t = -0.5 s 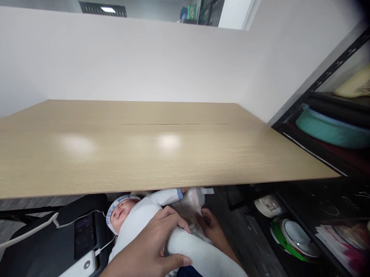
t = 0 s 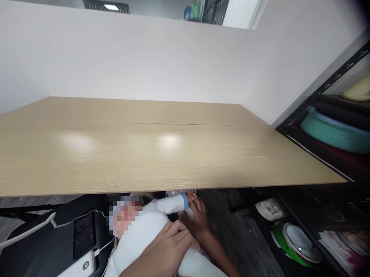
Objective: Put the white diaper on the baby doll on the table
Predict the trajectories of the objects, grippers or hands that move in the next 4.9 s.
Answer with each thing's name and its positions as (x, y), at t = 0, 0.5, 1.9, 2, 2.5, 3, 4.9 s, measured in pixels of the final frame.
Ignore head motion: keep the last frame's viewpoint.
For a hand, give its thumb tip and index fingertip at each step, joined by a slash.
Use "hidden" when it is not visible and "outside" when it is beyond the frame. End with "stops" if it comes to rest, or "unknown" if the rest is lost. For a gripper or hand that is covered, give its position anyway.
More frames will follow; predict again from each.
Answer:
baby doll in white outfit: (153, 239) (151, 237) (148, 249) (147, 250) (174, 213) (169, 173) (161, 124)
white diaper with orange print: (176, 195) hidden hidden hidden hidden (204, 227) hidden
right hand: (182, 209)/(185, 196) (179, 198)/(180, 189) (162, 212)/(158, 206) (167, 213)/(158, 204) (208, 173)/(200, 160) (193, 159)/(191, 155) unknown

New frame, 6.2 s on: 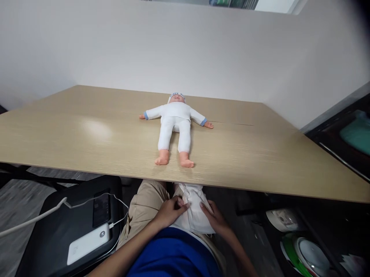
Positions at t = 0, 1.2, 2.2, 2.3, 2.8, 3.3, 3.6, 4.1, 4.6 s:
baby doll in white outfit: (176, 119) (176, 119) (176, 119) (176, 119) (178, 114) (178, 101) (191, 102) (184, 102) (176, 102)
white diaper with orange print: (193, 211) (186, 203) (172, 199) (171, 196) (170, 197) (172, 175) (174, 161) (175, 147) (176, 129)
left hand: (190, 204)/(184, 206) (170, 248)/(168, 224) (151, 200)/(150, 201) (147, 171)/(148, 167) (173, 154)/(188, 154) (189, 126)/(199, 121) (190, 111)/(198, 98) unknown
right hand: (201, 201)/(202, 202) (200, 239)/(199, 242) (161, 187)/(162, 166) (164, 189)/(163, 171) (164, 190)/(163, 171) (169, 172)/(165, 156) (169, 151)/(165, 141) unknown

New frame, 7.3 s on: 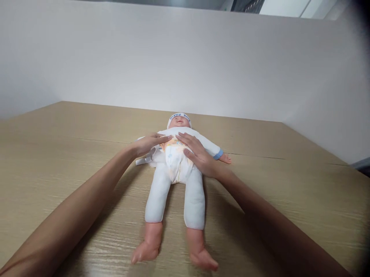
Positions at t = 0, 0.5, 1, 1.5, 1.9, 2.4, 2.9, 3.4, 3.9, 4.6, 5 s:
white diaper with orange print: (177, 162) (180, 170) (184, 176) (184, 178) (183, 178) (185, 180) (180, 172) (171, 175) (173, 173) (171, 171) (169, 174)
left hand: (175, 136)/(169, 149) (170, 139)/(166, 142) (207, 165)/(201, 157) (205, 170)/(199, 154) (202, 170)/(199, 154) (201, 169)/(206, 139) (147, 156)/(141, 157) (151, 153)/(139, 160) (165, 139)/(163, 156) (164, 145)/(160, 150) (160, 144)/(157, 143)
right hand: (185, 149)/(176, 136) (202, 159)/(196, 148) (210, 169)/(214, 170) (213, 167)/(218, 176) (196, 153)/(204, 162) (200, 176)/(193, 155) (192, 177)/(184, 152) (160, 161)/(158, 155) (160, 160)/(159, 142) (171, 148)/(160, 140) (175, 146)/(165, 144)

